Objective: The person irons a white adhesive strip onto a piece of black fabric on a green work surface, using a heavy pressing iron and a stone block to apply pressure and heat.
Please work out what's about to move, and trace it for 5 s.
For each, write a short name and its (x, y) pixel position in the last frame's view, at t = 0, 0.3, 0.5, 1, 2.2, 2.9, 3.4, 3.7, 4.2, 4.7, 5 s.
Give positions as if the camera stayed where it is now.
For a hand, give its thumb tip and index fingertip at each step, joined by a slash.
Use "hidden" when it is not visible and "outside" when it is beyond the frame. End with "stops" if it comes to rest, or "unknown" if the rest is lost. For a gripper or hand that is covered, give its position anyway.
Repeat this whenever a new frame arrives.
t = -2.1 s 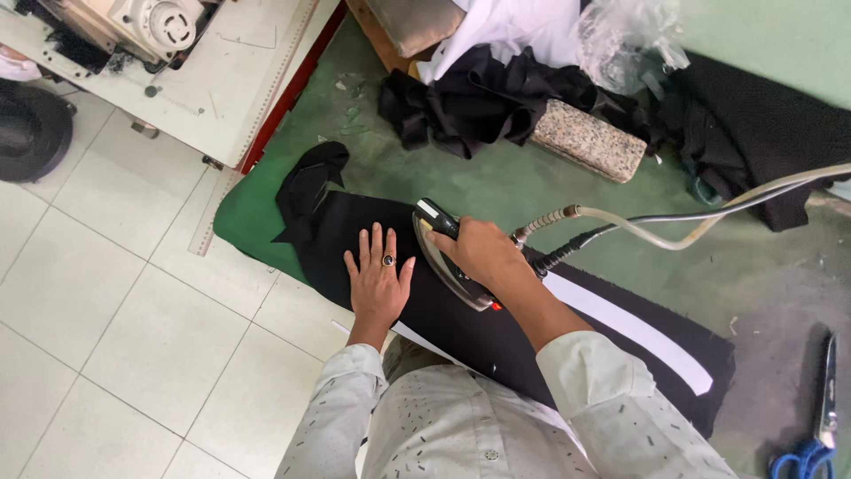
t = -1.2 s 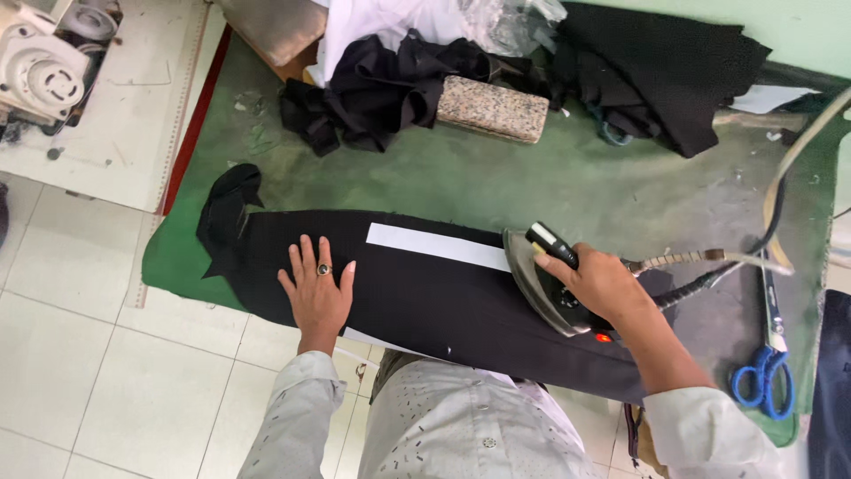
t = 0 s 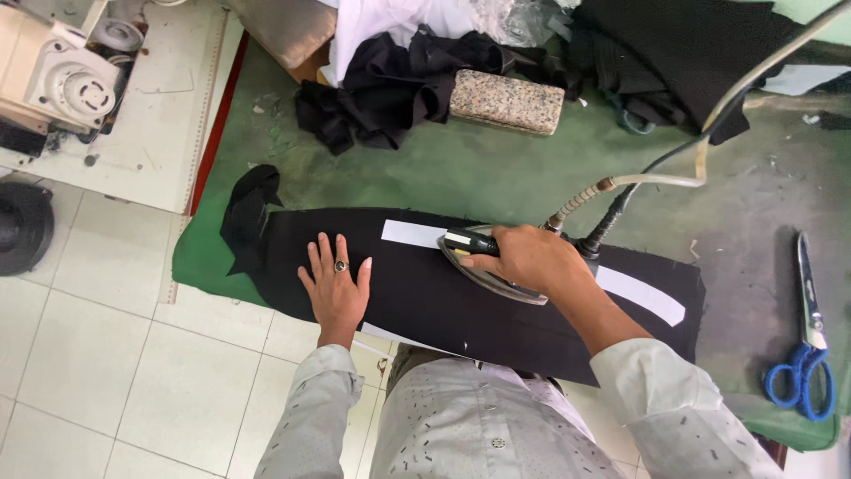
steam iron with black handle: (508, 262) (470, 261) (414, 250) (399, 236) stops
right hand: (464, 260)/(500, 242) (422, 265)/(460, 253) (364, 251)/(403, 242) (347, 236)/(389, 227) (345, 230)/(390, 224) stops

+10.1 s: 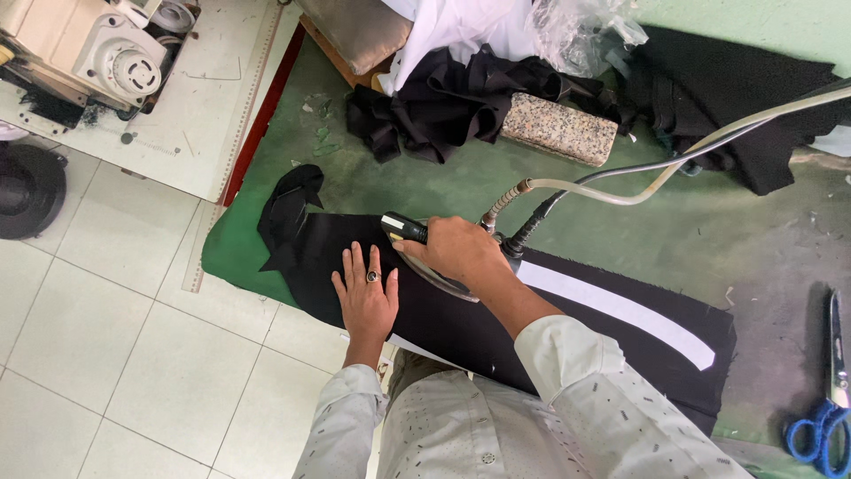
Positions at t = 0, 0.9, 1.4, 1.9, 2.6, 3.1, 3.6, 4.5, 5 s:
steam iron with black handle: (448, 258) (448, 256) (510, 291) (535, 285) (529, 275) (485, 276) (449, 259) stops
left hand: (396, 272)/(375, 248) (394, 273)/(374, 248) (395, 272)/(375, 249) (394, 273)/(375, 247) (430, 276)/(415, 252) (402, 273)/(381, 246) stops
right hand: (396, 246)/(439, 242) (397, 240)/(436, 238) (461, 286)/(493, 280) (491, 279)/(524, 270) (486, 260)/(518, 256) (437, 268)/(474, 258) (396, 245)/(439, 244) stops

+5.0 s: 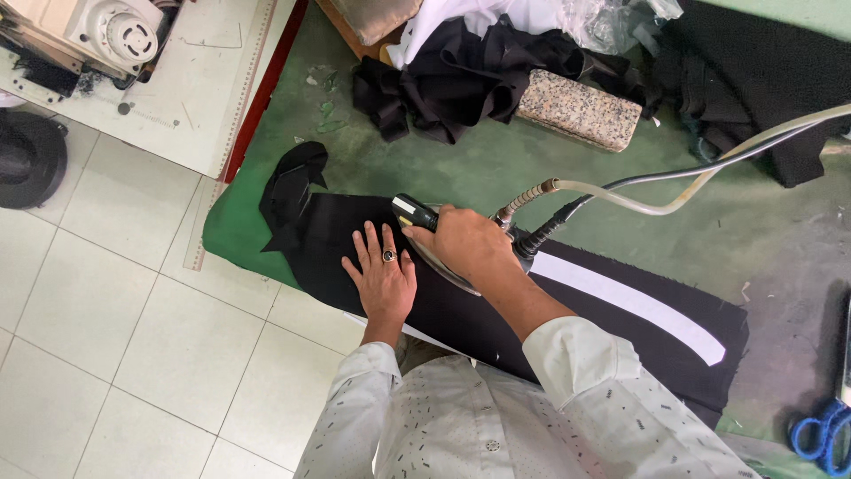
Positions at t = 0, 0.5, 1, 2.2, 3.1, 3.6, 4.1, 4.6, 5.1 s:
steam iron with black handle: (459, 247) (458, 247) (461, 242) (608, 299) (616, 291) (612, 290) (611, 289) (614, 293) (637, 304)
speckled stone block: (578, 110) (578, 110) (578, 110) (578, 110) (578, 110) (577, 107) (564, 177) (452, 232) (501, 244)
left hand: (404, 257)/(386, 226) (404, 256)/(385, 225) (404, 255)/(385, 226) (405, 254)/(386, 228) (547, 158)/(562, 137) (589, 145)/(629, 88) (576, 218)/(607, 165) (466, 270)/(492, 231) (518, 285)/(541, 246)
right hand: (406, 229)/(450, 229) (406, 230)/(451, 230) (415, 227)/(452, 228) (580, 300)/(598, 286) (580, 295)/(598, 282) (577, 300)/(594, 283) (574, 302)/(596, 287) (581, 298)/(598, 283) (606, 294)/(625, 292)

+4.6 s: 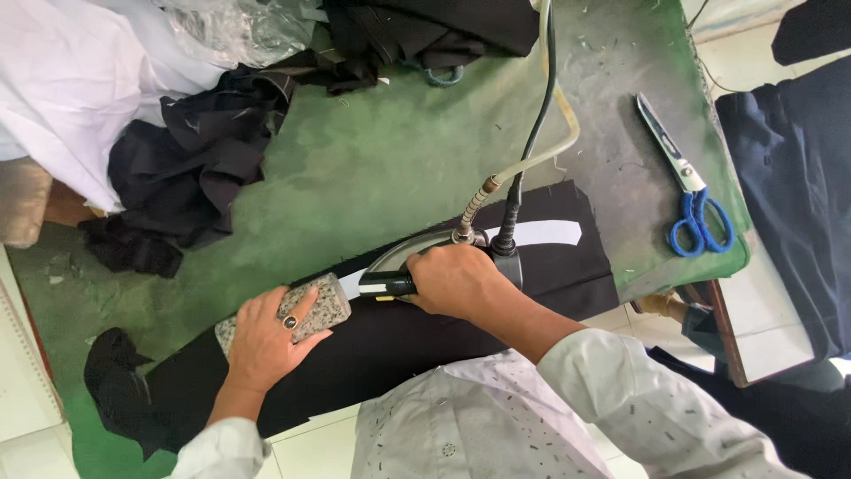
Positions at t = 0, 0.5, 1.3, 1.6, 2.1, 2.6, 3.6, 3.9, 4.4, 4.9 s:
steam iron with black handle: (441, 271) (470, 261) (489, 263) (488, 260) (488, 264) (465, 281) (459, 278) (461, 278) (465, 276) (537, 262)
speckled stone block: (285, 317) (332, 295) (367, 283) (367, 280) (359, 286) (283, 316) (308, 305) (310, 303) (314, 300) (380, 273)
left hand: (328, 334)/(317, 290) (376, 314)/(367, 269) (410, 300)/(407, 253) (410, 299)/(408, 253) (398, 306)/(395, 258) (328, 328)/(312, 285) (354, 317)/(342, 273) (357, 315)/(346, 272) (362, 313)/(348, 269) (421, 291)/(417, 244)
right hand: (416, 300)/(425, 272) (438, 275)/(456, 257) (456, 256)/(481, 246) (455, 256)/(481, 244) (457, 264)/(476, 250) (433, 308)/(444, 275) (435, 305)/(445, 275) (433, 305)/(445, 275) (436, 300)/(444, 269) (511, 255)/(535, 241)

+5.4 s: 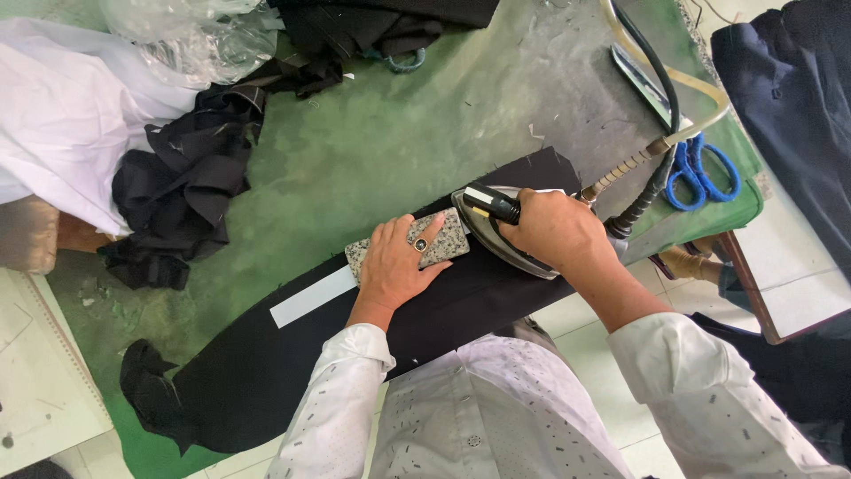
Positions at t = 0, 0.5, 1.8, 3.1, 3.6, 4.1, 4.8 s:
steam iron with black handle: (527, 232) (527, 234) (527, 233) (470, 242) (451, 240) stops
speckled stone block: (407, 247) (401, 250) (401, 250) (323, 286) (314, 290) stops
left hand: (448, 262)/(442, 216) (442, 265)/(435, 219) (441, 265)/(434, 219) (367, 297)/(347, 254) (361, 297)/(337, 255) stops
right hand: (502, 228)/(523, 206) (503, 232)/(524, 209) (502, 230)/(522, 209) (438, 268)/(455, 246) (419, 265)/(440, 244) stops

